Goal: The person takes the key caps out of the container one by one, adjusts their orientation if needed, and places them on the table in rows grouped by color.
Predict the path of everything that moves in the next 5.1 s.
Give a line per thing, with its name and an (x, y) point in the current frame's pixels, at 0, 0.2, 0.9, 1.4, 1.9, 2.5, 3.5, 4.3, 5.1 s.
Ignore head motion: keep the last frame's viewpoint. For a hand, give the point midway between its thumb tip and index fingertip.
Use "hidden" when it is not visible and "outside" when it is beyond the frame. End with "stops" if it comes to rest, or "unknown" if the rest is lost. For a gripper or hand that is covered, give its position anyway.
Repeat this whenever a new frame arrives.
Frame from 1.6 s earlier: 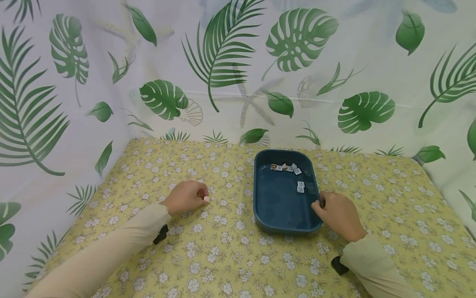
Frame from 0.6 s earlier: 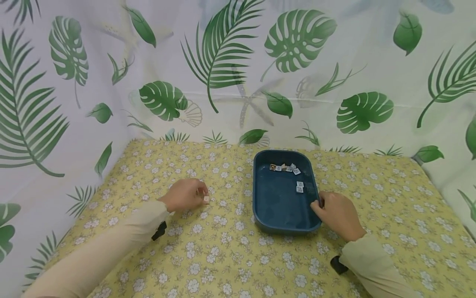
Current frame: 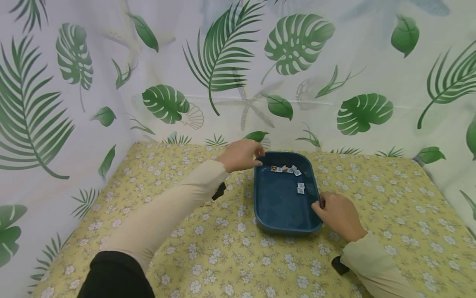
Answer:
beige key cap: (285, 169) hidden hidden hidden hidden hidden (263, 185) (249, 191) (240, 195)
left hand: (268, 161) (286, 164) (296, 164) (294, 166) (298, 162) (296, 164) (273, 185) (258, 189) (253, 196)

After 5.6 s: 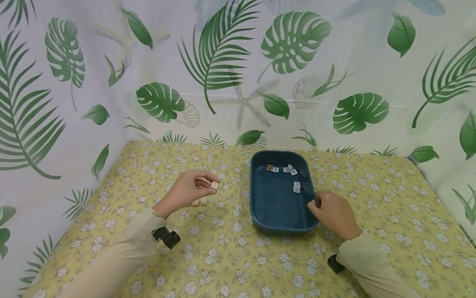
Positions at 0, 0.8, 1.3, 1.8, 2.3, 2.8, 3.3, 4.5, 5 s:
beige key cap: (214, 185) (168, 196) (170, 199) stops
left hand: (227, 185) (184, 192) (186, 196) (187, 197) (185, 195) (201, 163) (262, 159) (283, 166) (286, 164)

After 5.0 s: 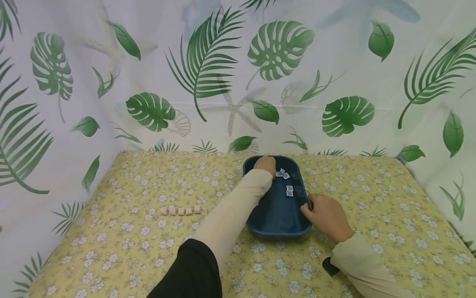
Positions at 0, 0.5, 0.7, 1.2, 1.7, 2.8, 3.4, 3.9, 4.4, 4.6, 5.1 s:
beige key cap: hidden hidden hidden (264, 168) (246, 178) (210, 194) (163, 190) (153, 205) (155, 209) stops
left hand: (278, 168) (283, 161) (280, 162) (274, 169) (256, 179) (225, 193) (180, 188) (170, 200) (171, 203) (172, 203) (170, 196)

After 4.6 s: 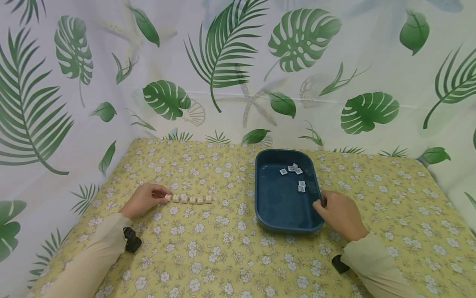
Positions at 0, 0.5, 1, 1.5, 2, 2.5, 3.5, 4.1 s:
left hand: (184, 193) (182, 186) (237, 155) (296, 153) (300, 162) (302, 167) (304, 165) (291, 167)

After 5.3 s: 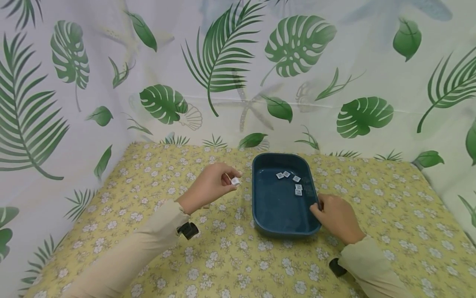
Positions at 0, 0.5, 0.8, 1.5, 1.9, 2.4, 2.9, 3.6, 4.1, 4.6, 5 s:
white key cap: (236, 181) (227, 189) (225, 192) (183, 193) (161, 201) (159, 211) (160, 211) (158, 203) (164, 203) (165, 204) (165, 211)
left hand: (246, 181) (239, 187) (237, 191) (201, 192) (180, 195) (179, 206) (179, 207) (182, 201) (182, 202) (183, 202) (182, 209)

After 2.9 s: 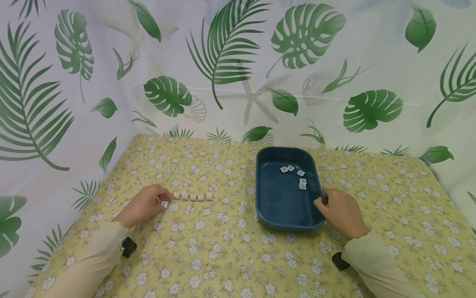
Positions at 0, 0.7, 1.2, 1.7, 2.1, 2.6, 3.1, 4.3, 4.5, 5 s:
white key cap: (164, 204) (162, 196) (168, 196) (169, 197) (169, 204) (172, 206) stops
left hand: (183, 200) (186, 195) (186, 196) (187, 196) (185, 202) (185, 203) (185, 201) (287, 158) (295, 159) (289, 161)

